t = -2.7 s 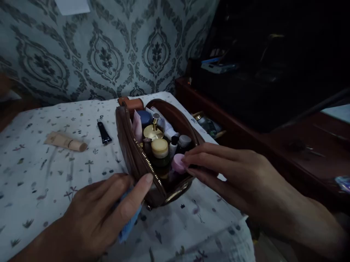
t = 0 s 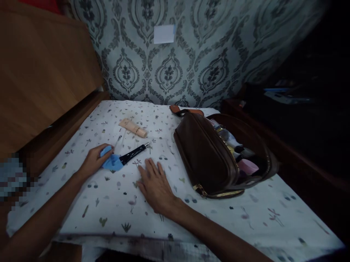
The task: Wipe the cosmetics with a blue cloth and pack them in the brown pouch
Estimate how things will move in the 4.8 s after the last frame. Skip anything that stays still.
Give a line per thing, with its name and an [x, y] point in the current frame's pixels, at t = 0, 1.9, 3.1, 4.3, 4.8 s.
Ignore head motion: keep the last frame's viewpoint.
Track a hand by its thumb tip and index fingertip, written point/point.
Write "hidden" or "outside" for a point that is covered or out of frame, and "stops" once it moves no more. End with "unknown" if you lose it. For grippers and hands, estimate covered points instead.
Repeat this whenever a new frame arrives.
blue cloth: [111, 160] [89, 149] [122, 150] [127, 146] [140, 147]
black tube with silver cap: [135, 153] [136, 151] [141, 151] [142, 150] [146, 152]
left hand: [112, 150]/[112, 149] [92, 133]/[88, 128] [126, 141]/[126, 138] [130, 145]/[134, 141] [139, 150]/[144, 143]
right hand: [137, 182]/[138, 167] [147, 156]/[145, 154] [151, 152]/[153, 151] [153, 149]/[155, 152] [153, 148]/[156, 155]

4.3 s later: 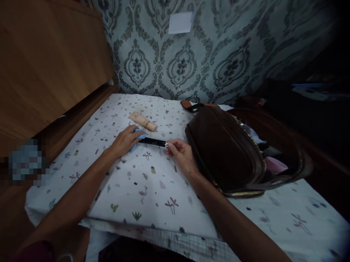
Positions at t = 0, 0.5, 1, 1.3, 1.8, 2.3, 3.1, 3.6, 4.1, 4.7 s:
blue cloth: [138, 138] [152, 139] [156, 145] [153, 146] [153, 147] [151, 147] [148, 144] [151, 146] [150, 146] [153, 148]
black tube with silver cap: [154, 142] [158, 144] [162, 147] [160, 146] [160, 148] [159, 147] [156, 143] [159, 146] stops
left hand: [142, 137]/[145, 134] [152, 142]/[156, 135] [155, 149]/[160, 140] [153, 149]/[156, 142] [151, 149]/[155, 143] [151, 150]/[156, 143] [149, 147]/[152, 139] [151, 148]/[154, 141] [151, 147]/[153, 141] [152, 149]/[155, 143]
right hand: [166, 142]/[167, 146] [167, 140]/[168, 148] [165, 142]/[168, 151] [161, 146]/[163, 145] [163, 144]/[165, 149] [163, 147]/[161, 145] [166, 148]/[167, 138] [162, 148]/[165, 139] [165, 144]/[165, 143] [169, 140]/[164, 147]

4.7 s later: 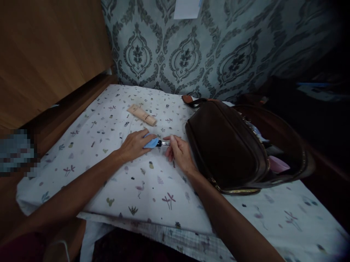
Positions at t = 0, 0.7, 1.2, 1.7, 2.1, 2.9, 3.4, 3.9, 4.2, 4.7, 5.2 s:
blue cloth: [151, 143] [152, 144] [152, 143] [151, 143] [158, 144] [148, 139] [152, 147] [207, 173] [236, 157] [249, 159] [244, 161]
black tube with silver cap: [159, 143] [159, 144] [159, 144] [159, 144] [163, 147] [157, 140] [159, 142] [194, 171] [232, 174] [271, 170] [222, 157]
left hand: [151, 144]/[154, 138] [151, 144]/[154, 138] [152, 145]/[154, 138] [150, 144]/[154, 138] [157, 147]/[158, 139] [148, 141]/[150, 135] [164, 152]/[157, 151] [245, 179]/[200, 180] [264, 143]/[240, 158] [240, 155]/[277, 151] [222, 154]/[275, 149]
right hand: [170, 135]/[163, 142] [174, 133]/[165, 137] [170, 136]/[163, 141] [164, 142]/[162, 140] [162, 141]/[161, 140] [166, 138]/[166, 142] [193, 139]/[186, 140] outside/[325, 206] unknown

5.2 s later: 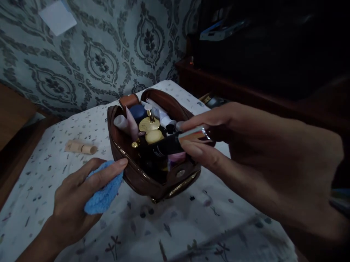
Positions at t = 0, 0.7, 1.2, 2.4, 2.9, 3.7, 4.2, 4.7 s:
blue cloth: [104, 189] [102, 192] [106, 189] [100, 174] [71, 151] [69, 162] [74, 163] [118, 182]
black tube with silver cap: [172, 143] [146, 139] [142, 130] [125, 131] [129, 135] stops
beige cosmetic tube: [81, 148] [81, 148] [81, 148] [81, 148] [85, 149] [83, 156] [84, 154] [77, 156]
left hand: [106, 180]/[121, 160] [102, 188]/[117, 163] [101, 184]/[123, 158] [99, 178]/[103, 158] [66, 151]/[70, 140] [61, 170]/[74, 157] [69, 166]/[76, 153] [102, 180]/[140, 158]
right hand: [179, 140]/[183, 138] [138, 146]/[157, 154] [136, 137]/[144, 137] [119, 158]/[111, 155] unknown

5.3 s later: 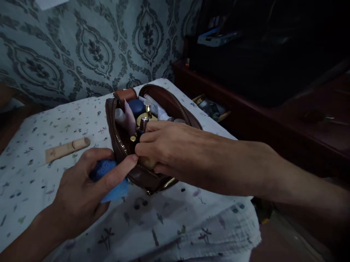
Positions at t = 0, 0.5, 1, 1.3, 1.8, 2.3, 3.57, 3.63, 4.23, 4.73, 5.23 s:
blue cloth: [111, 182] [110, 180] [110, 181] [114, 180] [117, 175] [112, 178] [114, 180] stops
left hand: [102, 180]/[131, 159] [95, 182]/[131, 157] [94, 179]/[134, 156] [98, 179]/[135, 154] [104, 175]/[141, 152] [101, 177]/[131, 156] [99, 180]/[133, 159] [99, 180]/[133, 160] [98, 184]/[130, 161] [98, 181]/[129, 159] [99, 179]/[130, 159]
right hand: [151, 161]/[155, 173] [154, 158]/[152, 167] [153, 148]/[152, 157] [150, 125]/[142, 123] [148, 134]/[132, 130] [163, 169]/[167, 181] [155, 172]/[165, 176] [155, 172]/[164, 175] [150, 173]/[156, 169] [151, 169]/[154, 169] [154, 169]/[155, 169]

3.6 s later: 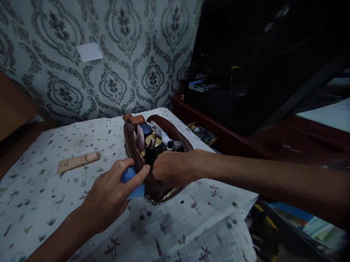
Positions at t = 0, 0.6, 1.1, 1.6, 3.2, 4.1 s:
left hand: [119, 183]/[147, 168] [117, 187]/[144, 169] [119, 184]/[145, 167] [119, 182]/[145, 167] [118, 174]/[145, 162] unknown
right hand: [161, 179]/[168, 183] [157, 181]/[160, 179] [157, 178]/[159, 179] [160, 179]/[160, 179] [159, 173]/[162, 179] [154, 170]/[155, 176]

